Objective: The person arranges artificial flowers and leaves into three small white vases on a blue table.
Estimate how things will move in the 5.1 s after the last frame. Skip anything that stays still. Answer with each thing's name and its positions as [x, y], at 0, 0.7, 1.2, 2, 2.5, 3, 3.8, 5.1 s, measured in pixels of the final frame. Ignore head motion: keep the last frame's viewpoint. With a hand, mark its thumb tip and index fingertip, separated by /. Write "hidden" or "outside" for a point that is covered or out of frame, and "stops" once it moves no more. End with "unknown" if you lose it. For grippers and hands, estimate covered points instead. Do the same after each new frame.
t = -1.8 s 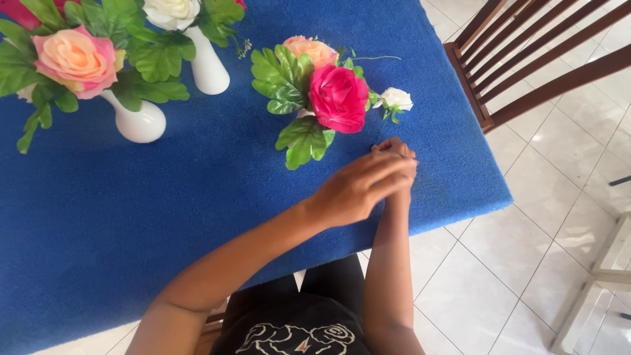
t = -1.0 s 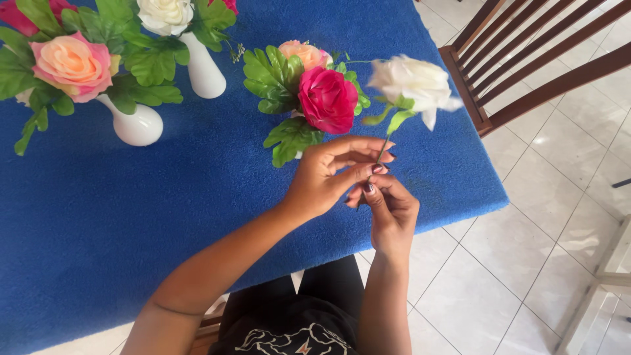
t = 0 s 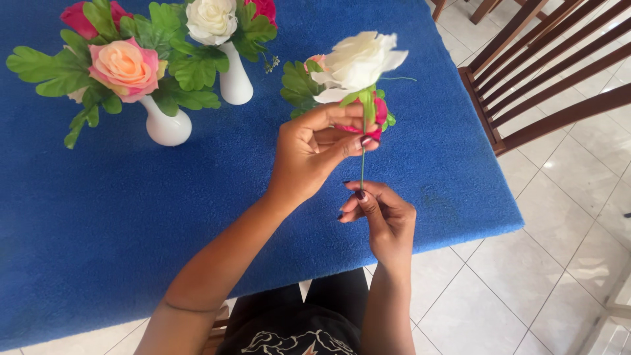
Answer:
white rose with stem: [361, 67] [291, 53] [316, 56] [481, 170] [496, 176] [414, 127] [320, 122] [332, 112]
left hand: [361, 139]/[363, 108] [336, 116]/[337, 103] [326, 113]/[329, 103] [298, 108]/[340, 91] [345, 133]/[359, 81] [357, 98]/[332, 70] [304, 76]/[316, 52] [300, 126]/[291, 113]
right hand: [361, 192]/[351, 183] [343, 180]/[333, 172] [341, 181]/[332, 171] [451, 162]/[502, 145] [466, 176]/[528, 153] [399, 117]/[459, 102] [335, 137]/[344, 96] [332, 105]/[333, 97]

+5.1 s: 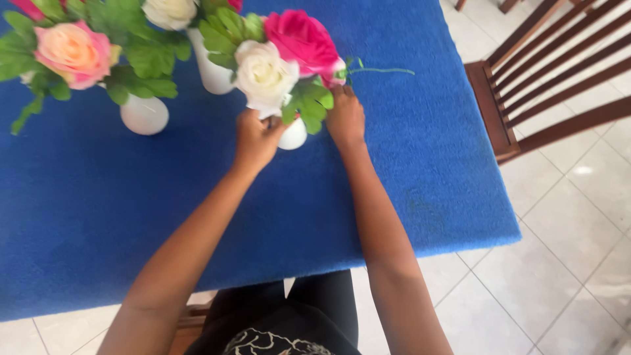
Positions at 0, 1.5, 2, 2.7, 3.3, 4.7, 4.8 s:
peach-pink rose with stem and white sprig: [336, 72] [459, 74] [267, 34] [278, 18] [268, 6] [342, 133] [346, 128]
left hand: [293, 118]/[285, 104] [319, 142]/[327, 104] [284, 101]/[293, 81] [289, 83]/[306, 66] [266, 66]/[288, 44] [313, 151]/[321, 134] [310, 140]/[321, 120]
right hand: [332, 96]/[334, 88] [380, 173]/[381, 169] [290, 143]/[278, 145] [292, 150]/[283, 152] [285, 146]/[276, 140] [306, 160]/[348, 123] [308, 151]/[351, 123]

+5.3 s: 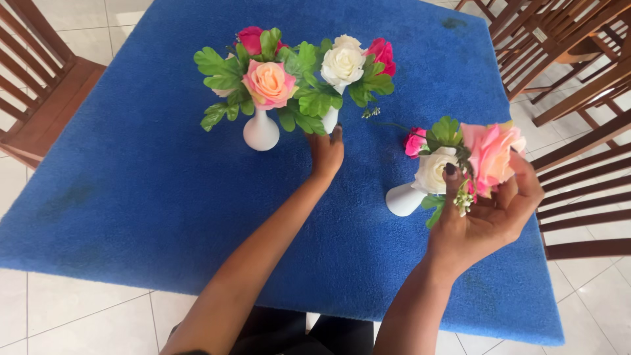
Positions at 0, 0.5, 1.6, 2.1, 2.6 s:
peach-pink rose with stem and white sprig: [490, 154] [486, 154] [427, 97] [446, 83] [496, 86]
white vase with white, cream and red roses: [332, 105] [340, 96] [359, 114] [352, 126] [349, 124]
left hand: [339, 126]/[329, 109] [344, 102]/[331, 85] [363, 129]/[343, 108] [366, 137]/[340, 80] [337, 88]/[334, 65]
right hand: [451, 161]/[511, 160] [446, 165]/[504, 159] [402, 116]/[441, 96] [419, 100]/[456, 81] [459, 122]/[516, 86]

